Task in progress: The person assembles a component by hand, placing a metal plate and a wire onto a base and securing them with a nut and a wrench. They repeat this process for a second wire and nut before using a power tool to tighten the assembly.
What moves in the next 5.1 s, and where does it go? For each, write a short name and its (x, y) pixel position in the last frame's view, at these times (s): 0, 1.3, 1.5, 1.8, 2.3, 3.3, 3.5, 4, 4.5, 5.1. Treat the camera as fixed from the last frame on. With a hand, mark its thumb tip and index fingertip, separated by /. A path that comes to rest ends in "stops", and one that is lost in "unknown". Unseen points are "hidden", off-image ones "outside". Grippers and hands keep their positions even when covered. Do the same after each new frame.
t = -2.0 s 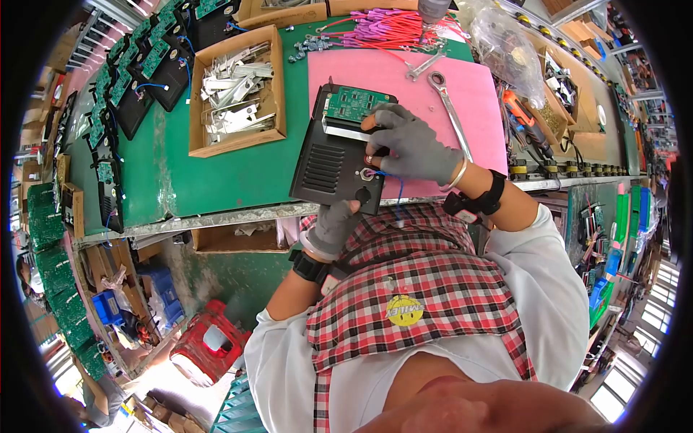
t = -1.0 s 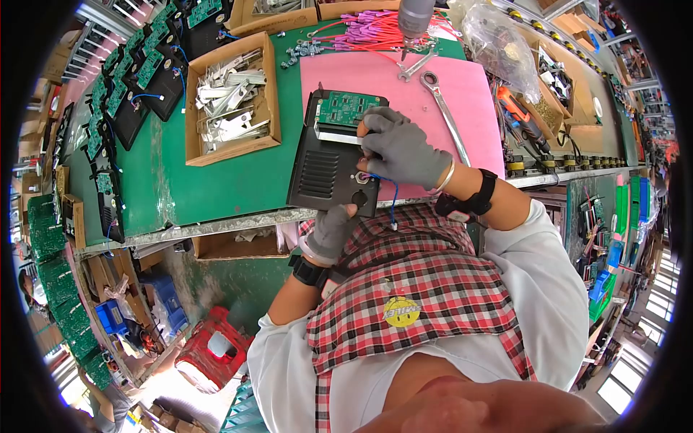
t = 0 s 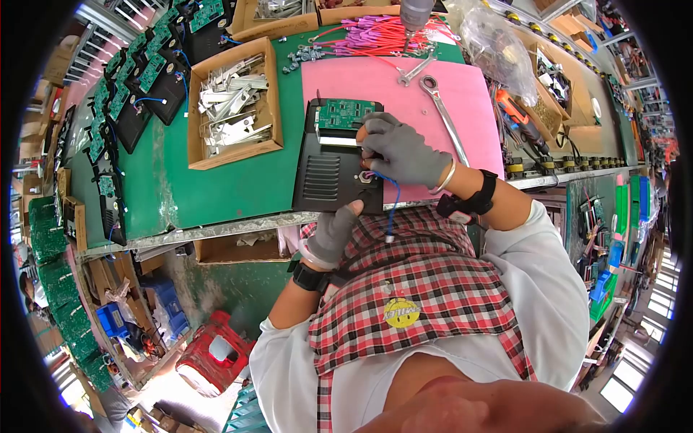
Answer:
black panel with green circuit board: (340, 157) (350, 141) stops
small open-end wrench: (417, 70) (407, 131) (391, 130) (386, 128) (407, 152) (400, 132) (400, 134) (407, 149) (409, 135) (401, 133)
left hand: (351, 204)/(353, 180) (330, 160)/(326, 149) (330, 162)/(330, 158) (330, 163)/(329, 166) (332, 163)/(328, 152) (332, 164)/(329, 151) (332, 163)/(328, 148) (337, 164)/(332, 149) (333, 167)/(329, 146) (335, 162)/(335, 152)
right hand: (369, 161)/(373, 156) (416, 128)/(402, 126) (396, 135)/(394, 129) (391, 133)/(393, 129) (393, 152)/(414, 165) (401, 135)/(405, 128) (402, 135)/(409, 130) (400, 150)/(409, 154) (402, 139)/(416, 133) (403, 136)/(407, 130)

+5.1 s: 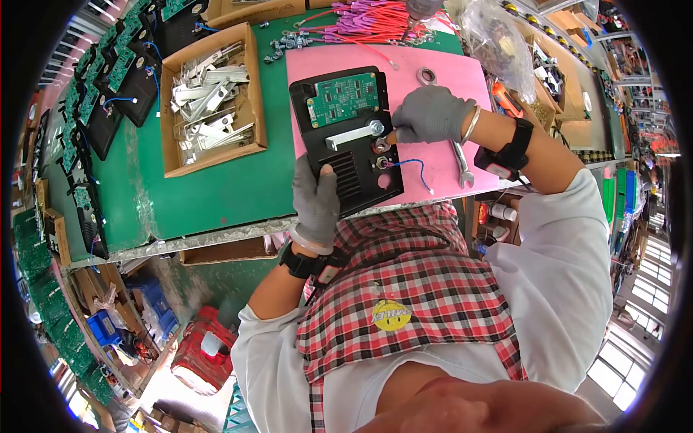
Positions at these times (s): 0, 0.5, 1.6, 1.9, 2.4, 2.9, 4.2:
small open-end wrench: (398, 132) (416, 115) (437, 108) (425, 106) (365, 144) (367, 144) (386, 138)
red wire with purple connector: hidden hidden (368, 156) (327, 165) (316, 164) stops
left hand: (328, 167)/(327, 155) (322, 168)/(320, 159) (362, 165)/(361, 157) (352, 162)/(357, 153) (343, 165)/(350, 156) stops
right hand: (401, 136)/(405, 129) (407, 122)/(414, 115) (430, 117)/(425, 106) (427, 114)/(427, 107) (384, 152)/(372, 142) (369, 161)/(373, 141) (382, 148)/(385, 136)

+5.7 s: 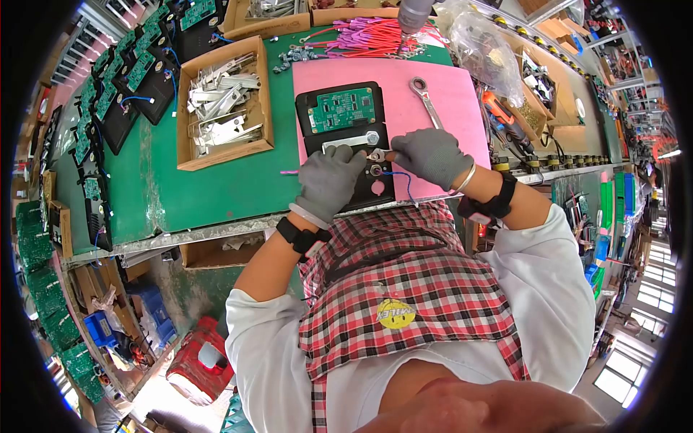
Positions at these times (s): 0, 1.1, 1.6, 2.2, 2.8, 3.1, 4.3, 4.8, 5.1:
black panel with green circuit board: (345, 146) (345, 146) (340, 139) (341, 131) (341, 135) (338, 129) stops
small open-end wrench: (397, 156) (428, 128) (410, 126) stops
red wire with purple connector: (326, 166) (323, 165) (321, 150) (323, 150) (322, 151) (319, 145) stops
brass terminal post with black knob: hidden hidden hidden hidden hidden (449, 87) (393, 126) stops
left hand: (352, 165)/(360, 157) (351, 161)/(359, 155) (350, 155)/(357, 139) (361, 149)/(360, 132) (352, 155)/(354, 139) (406, 137)/(389, 83) (376, 116)/(390, 134) (384, 120)/(393, 135) (381, 117)/(391, 133)
right hand: (393, 156)/(401, 151) (423, 132)/(419, 119) outside outside outside (464, 76)/(460, 74) (422, 105)/(415, 83) (417, 106)/(409, 85) (414, 105)/(408, 96)

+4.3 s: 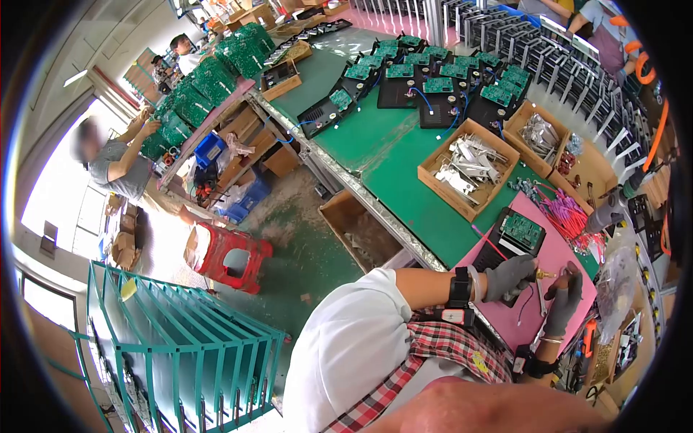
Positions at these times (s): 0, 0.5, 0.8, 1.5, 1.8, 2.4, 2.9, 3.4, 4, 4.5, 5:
right hand: (560, 277)/(567, 262) (558, 275)/(564, 260) (556, 274)/(558, 266) (556, 277)/(560, 267) (559, 277)/(561, 271) (548, 281)/(563, 264) (549, 277)/(561, 263) (549, 276)/(574, 256) (557, 275)/(568, 264) (550, 272)/(552, 264) (545, 282)/(551, 271)

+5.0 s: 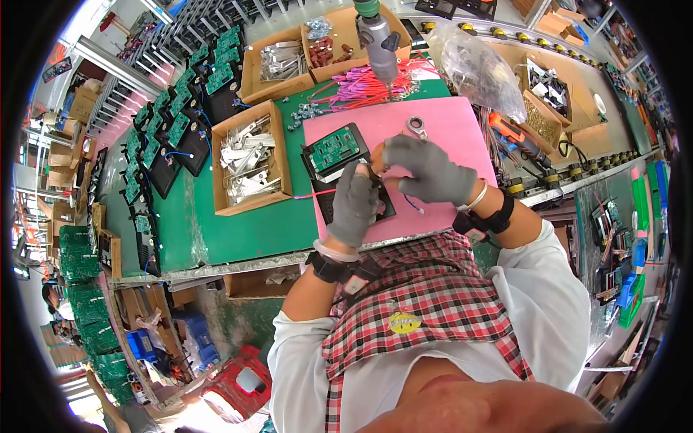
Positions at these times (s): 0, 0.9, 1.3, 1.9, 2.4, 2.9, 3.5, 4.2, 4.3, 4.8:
black panel with green circuit board: (346, 174) (346, 174) (346, 174) (346, 174) (346, 174) (346, 174) (350, 181) (336, 205) (337, 206) (333, 212)
brass terminal post with black knob: (374, 173) (379, 173) (378, 170) (368, 170) (358, 188) (358, 197) (371, 252) (358, 243) (357, 244) (345, 244)
black plastic bushing: hidden hidden hidden hidden hidden (389, 157) (398, 156) (407, 154) stops
left hand: (365, 167)/(375, 173) (367, 170)/(377, 169) (364, 162)/(375, 175) (351, 164)/(363, 178) (334, 183)/(357, 202) (338, 192)/(361, 208) (356, 243)/(362, 263) (346, 247)/(353, 264) (344, 250)/(350, 265) (338, 244)/(351, 250)
right hand: (385, 177)/(379, 161) (394, 172)/(385, 152) (393, 164)/(378, 136) (406, 152)/(392, 147) (398, 159)/(392, 140) (390, 175)/(383, 156) (380, 195)/(373, 173) (360, 222)/(359, 212) (359, 223)/(359, 213) (361, 236)/(354, 223)

